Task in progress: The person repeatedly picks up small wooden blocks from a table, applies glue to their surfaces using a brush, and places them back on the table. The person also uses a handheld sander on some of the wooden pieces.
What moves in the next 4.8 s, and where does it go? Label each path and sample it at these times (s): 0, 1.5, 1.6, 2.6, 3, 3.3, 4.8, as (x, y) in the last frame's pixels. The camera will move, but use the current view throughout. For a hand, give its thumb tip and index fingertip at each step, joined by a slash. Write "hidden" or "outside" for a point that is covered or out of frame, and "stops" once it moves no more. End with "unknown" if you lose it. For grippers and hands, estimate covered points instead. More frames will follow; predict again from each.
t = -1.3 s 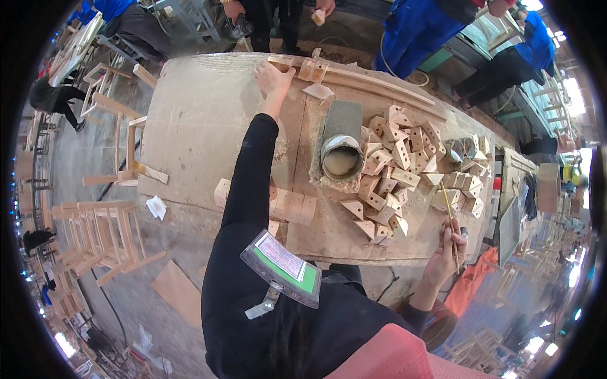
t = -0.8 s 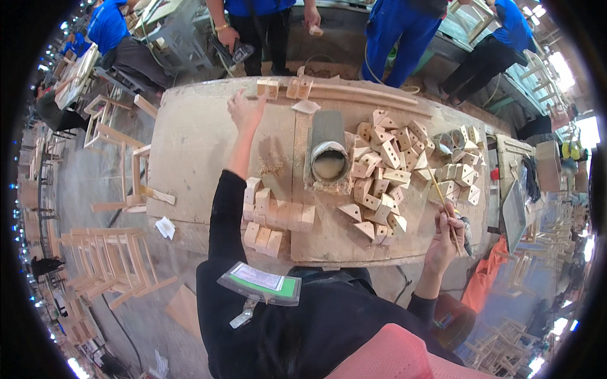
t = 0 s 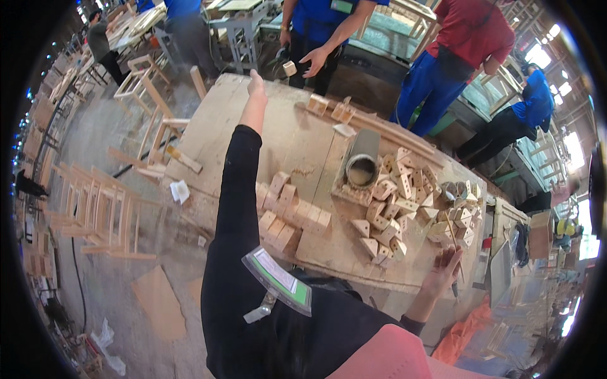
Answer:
thin wooden glue stick: (455, 244) (436, 323) (435, 331) (447, 363) (456, 306) (457, 262) (434, 219)
small wooden corner block: (289, 68) (337, 182) (357, 201) hidden hidden hidden hidden
left hand: (251, 66)/(258, 82) (342, 183)/(338, 183) (355, 207)/(353, 203) (373, 322)/(372, 313) (371, 293)/(370, 283) (355, 256)/(352, 244) (243, 110)/(258, 112)
right hand: (460, 255)/(458, 247) (439, 330)/(437, 323) (436, 337)/(435, 330) (445, 369)/(446, 363) (462, 300)/(460, 291) (463, 264)/(458, 255) (442, 225)/(436, 221)

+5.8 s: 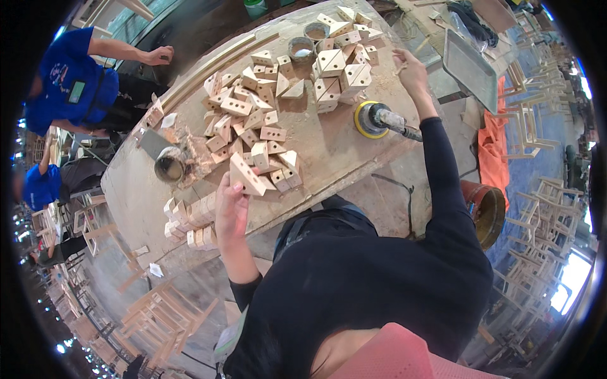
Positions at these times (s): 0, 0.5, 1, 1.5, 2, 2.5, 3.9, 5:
thin wooden glue stick: (410, 57) (388, 55) (373, 77) (354, 108) (328, 148) (409, 68) (318, 148) (313, 175)
triangular wooden block with three holes: (246, 175) (254, 174) (267, 162) (246, 172) (233, 178) (231, 191) (240, 197) (263, 186)
drilled wooden corner block: (372, 55) (373, 60) (422, 76) (303, 150) (307, 153) (394, 71) hidden hidden
drilled wooden corner block: hidden hidden hidden (288, 162) (288, 162) (288, 162) (289, 168) (278, 174)
left hand: (238, 185)/(242, 169) (248, 182)/(246, 168) (261, 173)/(258, 157) (244, 182)/(242, 173) (232, 187)/(230, 181) (228, 198)/(224, 192) (239, 204)/(236, 199) (263, 192)/(263, 182)
right hand: (393, 58)/(395, 51) (370, 61)/(374, 54) (437, 75)/(414, 62) (327, 132)/(297, 129) (311, 148)/(308, 139) (388, 66)/(399, 58) (300, 172)/(293, 156) (289, 174)/(275, 155)

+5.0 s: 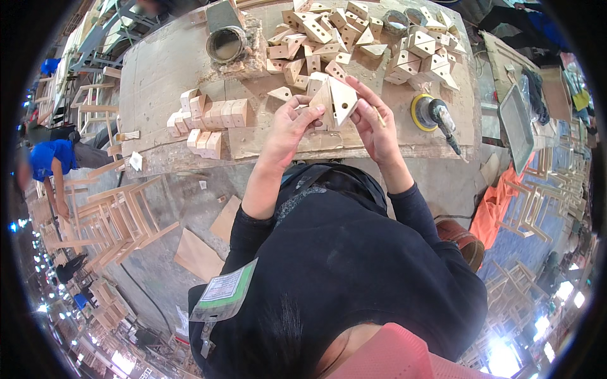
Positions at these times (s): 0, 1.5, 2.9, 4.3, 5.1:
thin wooden glue stick: (378, 116) hidden hidden (331, 73) (500, 281)
triangular wooden block with three holes: (321, 103) (335, 70) (282, 100) (283, 103) (316, 77)
drilled wooden corner block: (342, 99) (488, 267) hidden hidden hidden
drilled wooden corner block: hidden hidden (359, 96) (331, 53) (504, 264)
left hand: (320, 107)/(319, 101) (326, 67)/(333, 67) (270, 102)/(284, 94) (270, 110)/(284, 96) (301, 76)/(313, 74)
right hand: (359, 102)/(350, 81) (489, 272)/(491, 276) (370, 95)/(358, 89) (334, 62)/(333, 47) (499, 252)/(503, 261)

